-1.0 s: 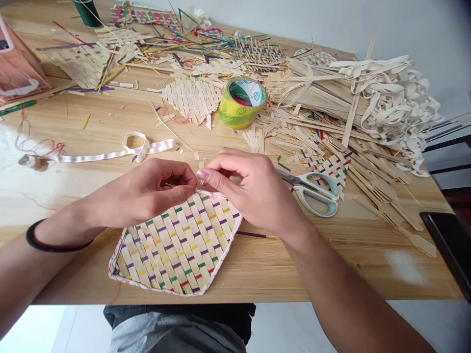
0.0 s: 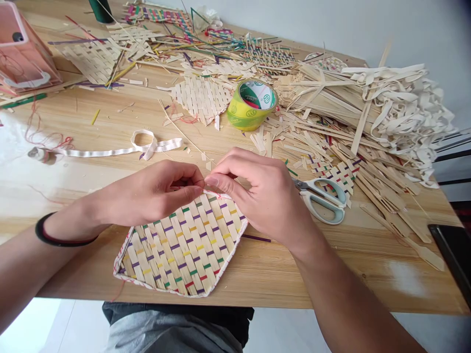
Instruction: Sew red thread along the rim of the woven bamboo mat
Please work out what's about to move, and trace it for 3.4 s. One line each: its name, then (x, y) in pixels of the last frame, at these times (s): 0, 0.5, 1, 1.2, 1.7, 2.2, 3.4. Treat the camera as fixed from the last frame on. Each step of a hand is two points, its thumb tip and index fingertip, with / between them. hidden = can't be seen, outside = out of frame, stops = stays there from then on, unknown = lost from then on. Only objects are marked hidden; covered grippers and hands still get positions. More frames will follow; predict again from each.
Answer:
left hand: (206, 195)/(194, 205) (205, 191)/(189, 204) (208, 190)/(190, 202) (207, 191)/(192, 202) (203, 187)/(203, 197) (204, 193)/(198, 201) (207, 193)/(198, 203)
right hand: (205, 177)/(211, 191) (206, 176)/(211, 194) (202, 180)/(209, 196) (207, 181)/(212, 191) (211, 176)/(217, 191) (208, 180)/(214, 196) (206, 188)/(206, 190)

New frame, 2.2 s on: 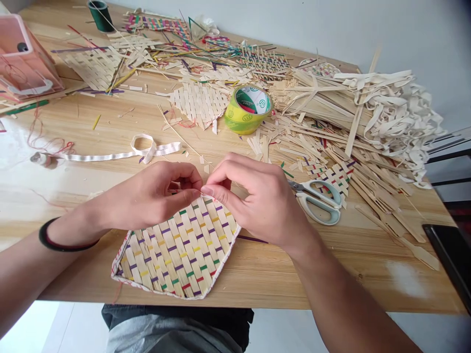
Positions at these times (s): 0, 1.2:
right hand: (206, 182)/(212, 197) (204, 190)/(204, 191)

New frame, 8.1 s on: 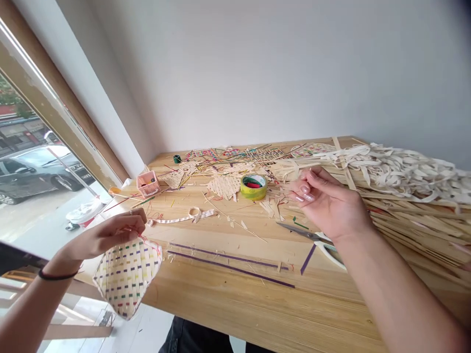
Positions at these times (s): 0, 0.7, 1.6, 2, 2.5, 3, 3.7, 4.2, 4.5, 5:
woven bamboo mat with white rim: hidden (153, 275) (211, 265) (217, 261) (215, 264) (213, 265) (215, 266) (217, 268) (217, 271) (216, 273)
needle with red thread: (149, 239) (184, 246) (237, 236) (238, 233) (236, 236) (236, 239) stops
right hand: (303, 170)/(314, 181) outside (242, 230)/(243, 239) (246, 230)/(246, 238) (244, 233)/(242, 242) (243, 236)/(243, 245) (238, 238)/(238, 243) (239, 236)/(239, 243) stops

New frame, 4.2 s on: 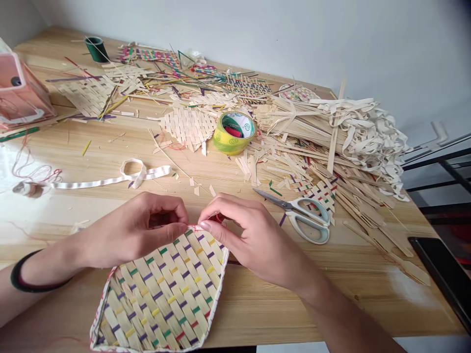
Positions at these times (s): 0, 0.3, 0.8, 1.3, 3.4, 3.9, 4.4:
woven bamboo mat with white rim: (161, 288) (161, 292) (159, 292) (159, 292) (161, 298) stops
left hand: (191, 226)/(179, 241) (193, 228)/(182, 242) (194, 230)/(187, 242) stops
right hand: (203, 219)/(202, 231) (203, 218)/(202, 233) (200, 220)/(202, 237) (199, 219)/(203, 237) (204, 220)/(209, 233) (196, 227)/(197, 239) (195, 228)/(196, 237)

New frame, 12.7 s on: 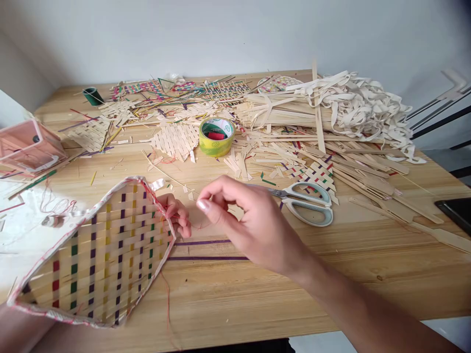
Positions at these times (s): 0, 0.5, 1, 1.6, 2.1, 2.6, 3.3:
woven bamboo mat with white rim: hidden (160, 262) (178, 274) (192, 280) (188, 278) (186, 270) (196, 288)
needle with red thread: (196, 209) (281, 130) (296, 125) (353, 101) (346, 112) (311, 155) (281, 136)
right hand: (200, 204)/(202, 210) (277, 121)/(283, 129) (308, 107)/(295, 124) (389, 57)/(353, 95) (401, 67)/(331, 103) (341, 75)/(314, 109) (312, 86)/(307, 116)

